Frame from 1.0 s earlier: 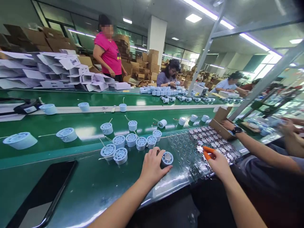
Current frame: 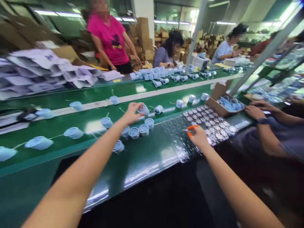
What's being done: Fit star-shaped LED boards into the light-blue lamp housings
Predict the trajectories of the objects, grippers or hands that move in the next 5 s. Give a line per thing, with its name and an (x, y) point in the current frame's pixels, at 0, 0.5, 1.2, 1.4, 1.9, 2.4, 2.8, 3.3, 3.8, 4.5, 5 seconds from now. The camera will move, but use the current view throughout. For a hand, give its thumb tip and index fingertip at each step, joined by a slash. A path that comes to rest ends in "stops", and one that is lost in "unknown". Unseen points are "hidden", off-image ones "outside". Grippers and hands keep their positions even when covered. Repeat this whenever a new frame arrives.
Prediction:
light-blue lamp housing: (127, 119) (131, 117) (154, 153) (157, 158) (157, 159) (157, 157) (159, 158) (160, 157) (167, 145) (143, 114) (143, 114)
light-blue lamp housing: (106, 123) (106, 123) (106, 123) (106, 123) (106, 123) (106, 123) (106, 123) (106, 123) (106, 123) (126, 119) (141, 155)
star-shaped LED board: (190, 131) (187, 138) (173, 145) (161, 153) (159, 156) (160, 156) (160, 157) hidden hidden hidden hidden
left hand: (145, 117)/(146, 108) (138, 116)/(135, 112) (153, 155)/(155, 149) (152, 154)/(156, 154) (151, 158)/(159, 149) (151, 154)/(154, 151) (153, 160)/(159, 153) (162, 164)/(161, 153) (162, 151)/(165, 137) (130, 120)/(131, 113) (146, 158)/(146, 154)
right hand: (190, 135)/(189, 131) (187, 143)/(187, 136) (170, 148)/(172, 144) (159, 156)/(164, 158) (159, 164)/(159, 153) (164, 160)/(160, 156) (162, 161)/(159, 157) (162, 159)/(161, 148) (174, 157)/(177, 140) (195, 139)/(197, 138) (201, 138)/(198, 134)

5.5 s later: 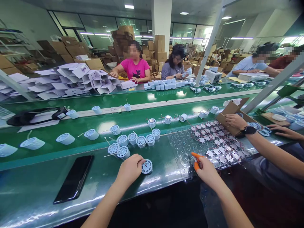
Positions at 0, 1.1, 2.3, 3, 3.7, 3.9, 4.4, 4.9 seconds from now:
light-blue lamp housing: (147, 167) (138, 180) (145, 169) (152, 170) (154, 173) (155, 172) (154, 176) (159, 183)
star-shaped LED board: (197, 161) (147, 172) (154, 165) (154, 167) (155, 172) (156, 172) (156, 175) hidden
left hand: (142, 159)/(143, 164) (142, 178)/(146, 168) (142, 163)/(147, 157) (148, 165)/(154, 160) (150, 171)/(157, 166) (150, 172)/(157, 165) (150, 182)/(154, 164) (159, 186)/(162, 175)
right hand: (196, 164)/(194, 161) (148, 183)/(151, 168) (156, 169)/(158, 162) (156, 171)/(157, 167) (157, 176)/(156, 171) (158, 175)/(156, 172) (158, 176)/(154, 174) (199, 158)/(195, 154)

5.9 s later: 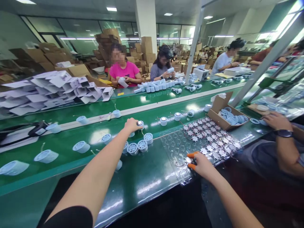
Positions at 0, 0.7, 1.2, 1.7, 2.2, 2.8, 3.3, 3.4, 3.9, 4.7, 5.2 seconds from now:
light-blue lamp housing: hidden (154, 177) (160, 178) (155, 179) (148, 182) (151, 180) (157, 189) (157, 197) (151, 161) (134, 130) (134, 130)
light-blue lamp housing: (106, 139) (106, 139) (106, 139) (106, 139) (106, 139) (106, 139) (106, 139) (106, 139) (106, 139) (124, 130) (144, 171)
star-shaped LED board: (189, 160) (179, 165) (164, 169) (165, 171) (156, 178) (156, 177) hidden hidden hidden hidden hidden
star-shaped LED board: hidden hidden hidden hidden hidden hidden hidden hidden (209, 157) (184, 160) (184, 162)
left hand: (143, 129)/(139, 124) (158, 183)/(153, 177) (152, 181)/(159, 181) (148, 175)/(152, 175) (147, 177)/(152, 175) (152, 181)/(159, 172) (162, 193)/(166, 178) (162, 201)/(167, 183) (156, 165)/(154, 151) (129, 130)/(124, 126) (148, 178)/(147, 164)
right hand: (190, 164)/(188, 156) (181, 166)/(179, 159) (161, 175)/(163, 167) (161, 175)/(165, 166) (160, 184)/(156, 176) (159, 180)/(156, 177) (197, 163)/(199, 161) (200, 163)/(204, 163) (209, 157)/(207, 152) (187, 166)/(184, 158) (184, 166)/(183, 160)

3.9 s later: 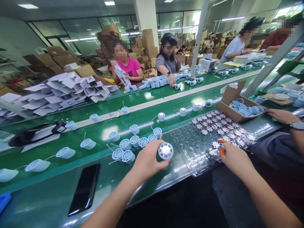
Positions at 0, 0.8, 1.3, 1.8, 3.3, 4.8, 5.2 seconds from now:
light-blue lamp housing: (165, 152) (161, 119) stops
light-blue lamp housing: (134, 129) (133, 125) (155, 164) (161, 168) (161, 166) (149, 124) (143, 122)
light-blue lamp housing: (114, 136) (114, 136) (114, 136) (114, 136) (114, 136) (114, 136) (129, 140)
star-shaped LED board: (221, 149) (194, 153) (194, 155) (166, 161) (165, 165) hidden hidden
left hand: (169, 157)/(166, 143) (139, 125)/(133, 121) (161, 169)/(159, 156) (156, 161)/(160, 161) (165, 176)/(164, 159) (153, 128)/(149, 123) (145, 126)/(139, 121)
right hand: (220, 150)/(218, 145) (198, 158)/(194, 150) (194, 158)/(194, 152) (166, 165)/(169, 168) (168, 168)/(165, 166) (204, 149)/(202, 144) (217, 143)/(214, 139)

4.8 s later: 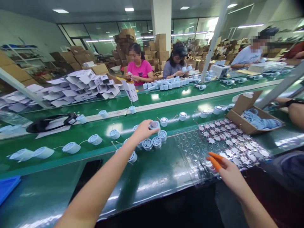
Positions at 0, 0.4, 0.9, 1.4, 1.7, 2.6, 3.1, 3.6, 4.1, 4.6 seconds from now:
light-blue lamp housing: (154, 126) (148, 123) (150, 126) stops
light-blue lamp housing: (136, 128) (142, 135) (151, 147) (151, 174) (153, 175) (156, 178) (156, 177) (155, 177) (161, 181) (157, 169)
star-shaped LED board: hidden (223, 154) (223, 154) (198, 165) (200, 165) (163, 174) (161, 174) (160, 174) hidden hidden
left hand: (158, 130)/(153, 125) (149, 128)/(144, 121) (156, 150)/(150, 145) (151, 168)/(152, 170) (153, 164)/(148, 173) (152, 170)/(155, 170) (154, 173)/(160, 165) (156, 180)/(162, 169) (168, 191)/(164, 168) (165, 169)/(160, 154)
right hand: (210, 159)/(208, 154) (223, 155)/(221, 150) (225, 158)/(221, 154) (200, 165)/(197, 162) (198, 166)/(198, 163) (166, 179)/(162, 174) (164, 178)/(163, 174) (162, 177)/(159, 174) (164, 187)/(171, 163) (193, 155)/(192, 149)

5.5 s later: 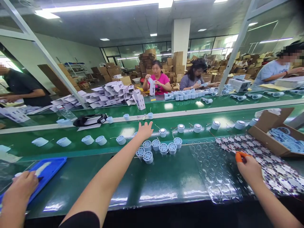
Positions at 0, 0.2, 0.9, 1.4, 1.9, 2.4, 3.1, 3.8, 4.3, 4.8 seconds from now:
light-blue lamp housing: (158, 146) (160, 148) (167, 174) (176, 175) (173, 174) (174, 175) (188, 176) (161, 131) stops
light-blue lamp housing: (121, 140) (121, 140) (121, 140) (121, 140) (121, 140) (121, 140) (121, 140) (154, 132) (171, 165) (173, 173)
star-shaped LED board: (242, 158) (221, 164) (212, 175) (178, 172) (175, 174) (175, 174) hidden hidden hidden hidden
star-shaped LED board: hidden hidden hidden hidden hidden hidden hidden hidden (260, 185) (275, 180)
left hand: (153, 130)/(153, 124) (162, 146)/(159, 144) (161, 167)/(162, 172) (169, 179)/(176, 168) (167, 171)/(171, 168) (176, 183)/(176, 172) (181, 184)/(183, 171) (158, 133)/(153, 130) (170, 169)/(167, 165) (165, 173)/(170, 173)
right hand: (238, 158)/(237, 158) (225, 165)/(223, 163) (213, 178)/(211, 171) (179, 177)/(179, 170) (178, 178)/(175, 174) (178, 176)/(175, 179) (181, 183)/(185, 167) (256, 181)/(261, 176) (255, 183)/(260, 179) (266, 180)/(269, 178)

